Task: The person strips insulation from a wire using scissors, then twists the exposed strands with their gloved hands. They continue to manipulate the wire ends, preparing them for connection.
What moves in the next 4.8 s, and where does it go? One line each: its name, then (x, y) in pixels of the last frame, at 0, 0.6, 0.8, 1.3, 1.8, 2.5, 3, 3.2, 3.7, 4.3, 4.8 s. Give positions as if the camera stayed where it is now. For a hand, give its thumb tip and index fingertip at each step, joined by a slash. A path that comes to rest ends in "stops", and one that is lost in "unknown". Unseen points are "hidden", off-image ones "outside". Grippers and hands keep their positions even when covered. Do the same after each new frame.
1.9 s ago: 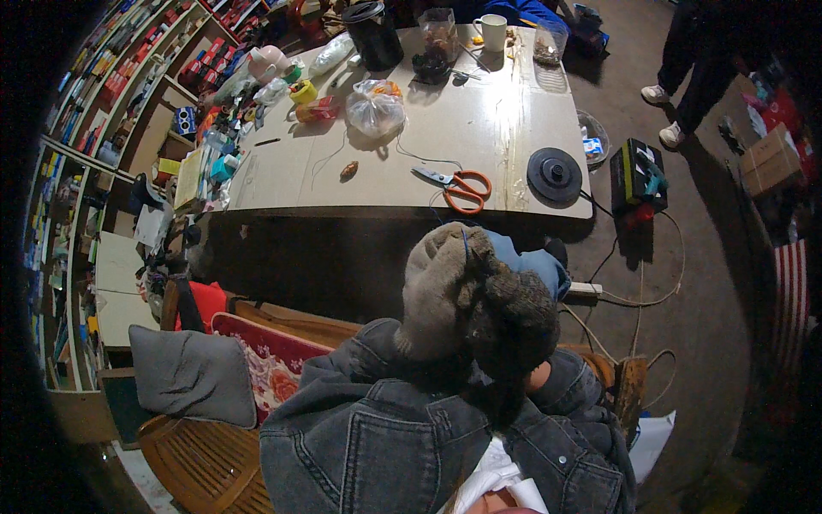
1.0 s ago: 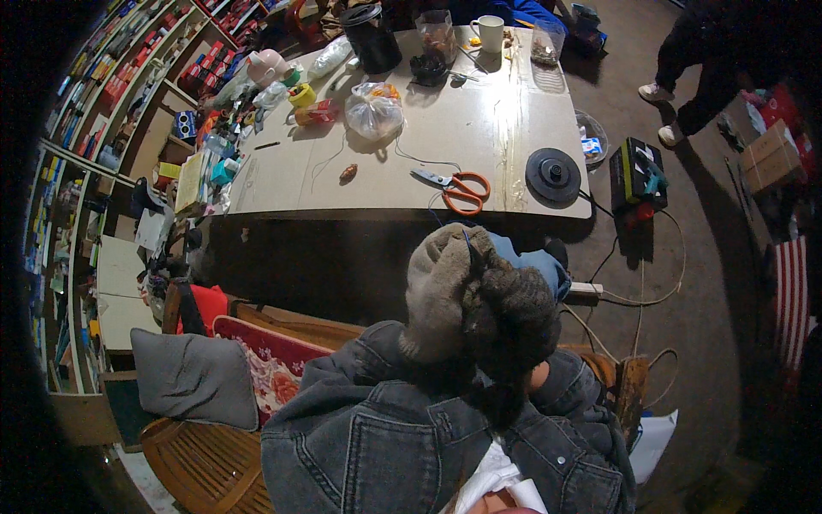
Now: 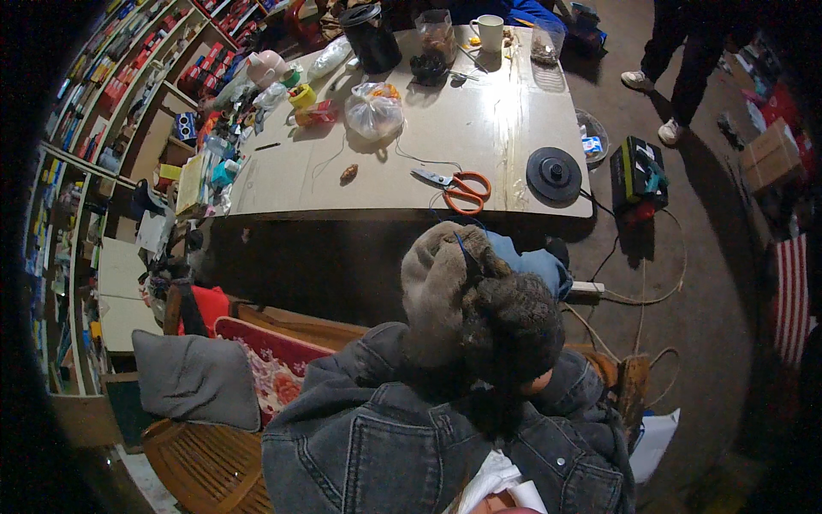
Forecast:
thin blue wire: (460, 242) (456, 248) (456, 248) (453, 243) hidden hidden hidden hidden (439, 197) (464, 211) (445, 194)
left hand: (450, 244)/(473, 232) (448, 262)/(463, 238) (441, 256)/(463, 235) (454, 255)/(460, 232) (444, 239)/(465, 233) (422, 199)/(424, 190) (392, 198)/(395, 186) (390, 193)/(399, 182) (427, 202)/(436, 182) (460, 212)/(477, 209) (397, 165)/(415, 161)
right hand: (457, 341)/(460, 298) (457, 355)/(451, 318) (461, 357)/(457, 321) (457, 350)/(448, 318) (492, 290)/(499, 264) (458, 186)/(464, 159) (408, 191)/(398, 179) (407, 190)/(401, 167) (445, 195)/(450, 176) (472, 233)/(469, 209) (473, 215)/(477, 208)

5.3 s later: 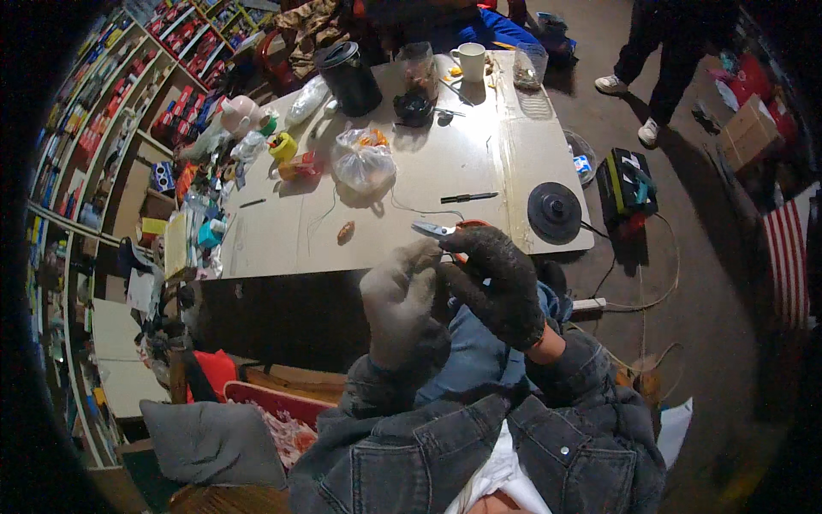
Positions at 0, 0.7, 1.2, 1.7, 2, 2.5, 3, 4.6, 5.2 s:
thin blue wire: (450, 257) (454, 258) (488, 266) (484, 289) (451, 296) (438, 288) (443, 286) (436, 282) (437, 294)
left hand: (425, 271)/(433, 244) (444, 275)/(441, 254) (466, 286)/(463, 268) (469, 287)/(478, 273) (436, 279)/(444, 262) (423, 268)/(431, 246) (428, 275)/(435, 248) (400, 285)/(391, 253) (426, 297)/(425, 264)
right hand: (452, 268)/(457, 245) (463, 275)/(465, 257) (519, 257)/(506, 230) (495, 293)/(486, 270) (463, 318)/(460, 296) (445, 318)/(447, 297) (438, 311)/(444, 293) (464, 278)/(464, 276) (453, 307)/(449, 293)

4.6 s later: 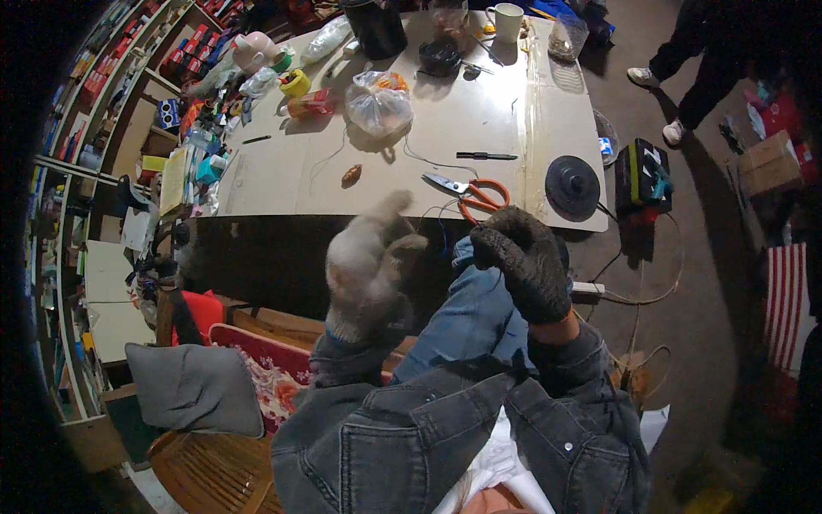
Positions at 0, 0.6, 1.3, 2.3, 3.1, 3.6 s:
thin blue wire: (447, 239) (449, 252) (445, 236) (431, 196) (439, 202) (459, 201)
slim black utility knife: (485, 155) (485, 155) (485, 155) (490, 164) (490, 179) (514, 189)
left hand: (407, 237)/(402, 200) (435, 254)/(440, 216) (395, 247)/(416, 229) (407, 231)/(415, 209) (422, 242)/(423, 216) (474, 238)/(472, 220)
right hand: (480, 239)/(478, 237) (464, 269)/(461, 253) (435, 267)/(435, 258) (502, 183)/(506, 172) (498, 187)/(504, 180) (518, 178)/(517, 182)

